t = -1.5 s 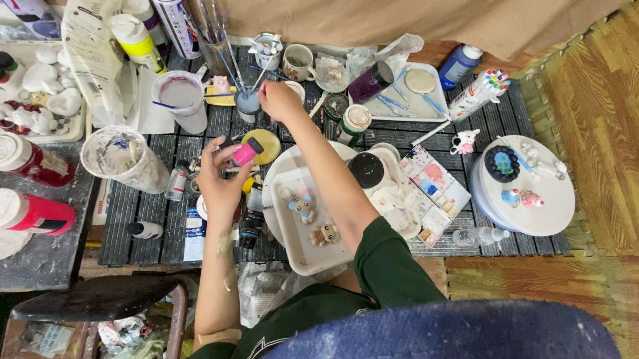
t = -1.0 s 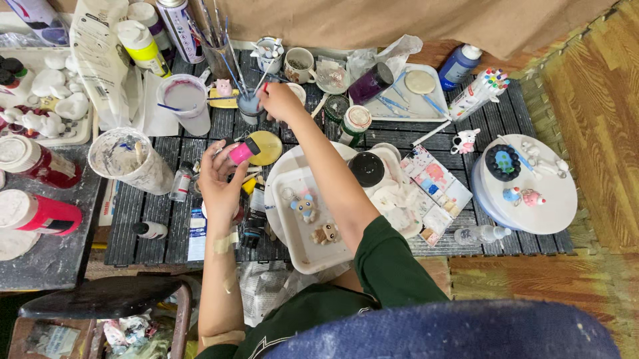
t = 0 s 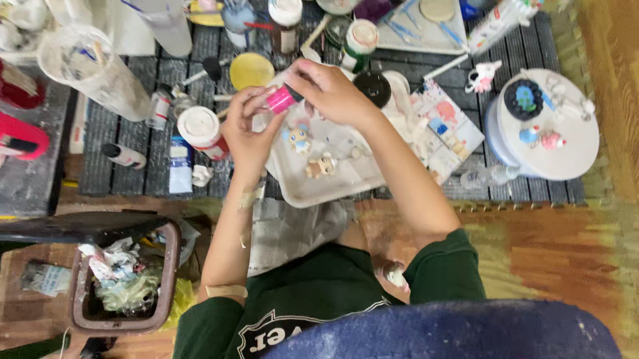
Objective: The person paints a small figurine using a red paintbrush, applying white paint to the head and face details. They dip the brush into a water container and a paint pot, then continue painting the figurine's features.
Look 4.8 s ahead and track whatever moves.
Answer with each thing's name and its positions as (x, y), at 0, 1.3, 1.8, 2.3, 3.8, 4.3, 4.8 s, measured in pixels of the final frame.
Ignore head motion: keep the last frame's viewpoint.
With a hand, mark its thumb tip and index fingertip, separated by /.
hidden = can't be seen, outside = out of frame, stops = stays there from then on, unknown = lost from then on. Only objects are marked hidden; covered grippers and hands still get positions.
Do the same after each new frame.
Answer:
small pink paint pot: (280, 100) (428, 239) (428, 237) (457, 247) (407, 241) (410, 232) (410, 233)
small black paint pot lid: (295, 92) (468, 238) (460, 241) (487, 252) (442, 241) (453, 226) (444, 222)
left hand: (284, 113)/(259, 88) (428, 250)/(431, 228) (425, 249)/(428, 226) (421, 241)/(422, 217) (406, 251)/(413, 234) (407, 246)/(414, 224) (409, 242)/(420, 222)
right hand: (292, 81)/(294, 86) (439, 244)/(440, 230) (430, 242)/(433, 238) (458, 253)/(471, 249) (408, 252)/(419, 237) (415, 243)/(426, 228) (409, 244)/(419, 225)

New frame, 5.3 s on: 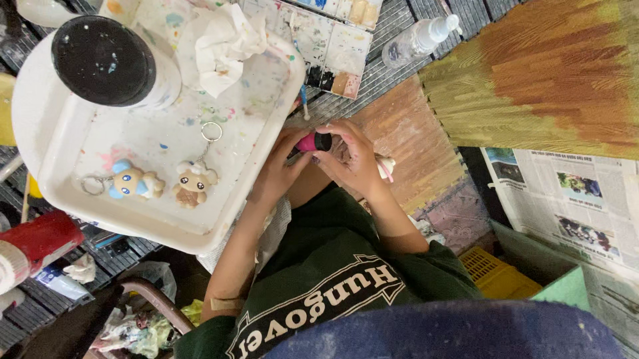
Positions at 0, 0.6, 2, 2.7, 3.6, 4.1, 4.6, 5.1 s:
small pink paint pot: (307, 143) (312, 168) (290, 172) (254, 175) (273, 167) (285, 165) stops
small black paint pot lid: (323, 141) (319, 166) (324, 100) stops
clear spray bottle: (418, 42) (418, 42) (418, 42) (402, 34) (298, 172) (314, 176) (318, 174) (322, 173)
left hand: (312, 153)/(306, 129) (303, 169)/(316, 161) (293, 180)/(282, 154) (265, 186)/(249, 161) (280, 180)/(266, 157) (291, 176)/(276, 152) stops
right hand: (315, 153)/(322, 130) (332, 171)/(327, 165) (328, 106)/(337, 75) (400, 12)/outside (311, 161)/(296, 146) (319, 161)/(293, 155) (322, 163)/(295, 156) (323, 165)/(295, 160)

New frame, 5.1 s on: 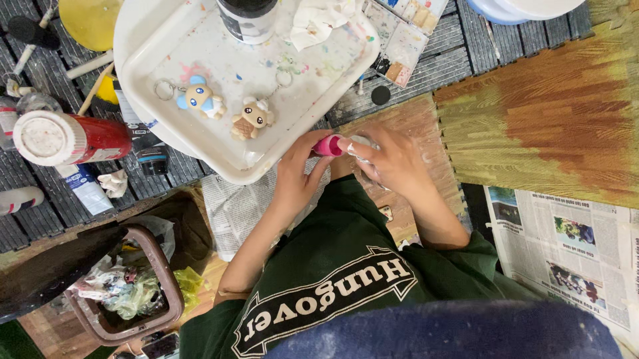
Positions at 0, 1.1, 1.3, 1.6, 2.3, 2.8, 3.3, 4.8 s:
small pink paint pot: (329, 146) (332, 146) (333, 147) (337, 149) (322, 150) (313, 151) (312, 150) (346, 116)
clear spray bottle: (364, 157) (366, 158) (366, 156) (459, 95) (479, 43) stops
wooden stirring stick: hidden hidden hidden hidden hidden hidden (324, 122) (398, 122)
left hand: (332, 157)/(326, 133) (335, 157)/(329, 133) (336, 158)/(329, 133) (338, 163)/(332, 140) (326, 164)/(318, 142) (318, 165)/(308, 143) (316, 166)/(304, 141) (343, 130)/(334, 106)
right hand: (358, 154)/(339, 141) (354, 151)/(341, 139) (355, 154)/(345, 140) (442, 88)/(499, 72) (374, 96)/(385, 99) (345, 108)/(337, 95) (341, 115)/(331, 108) (408, 121)/(410, 116)

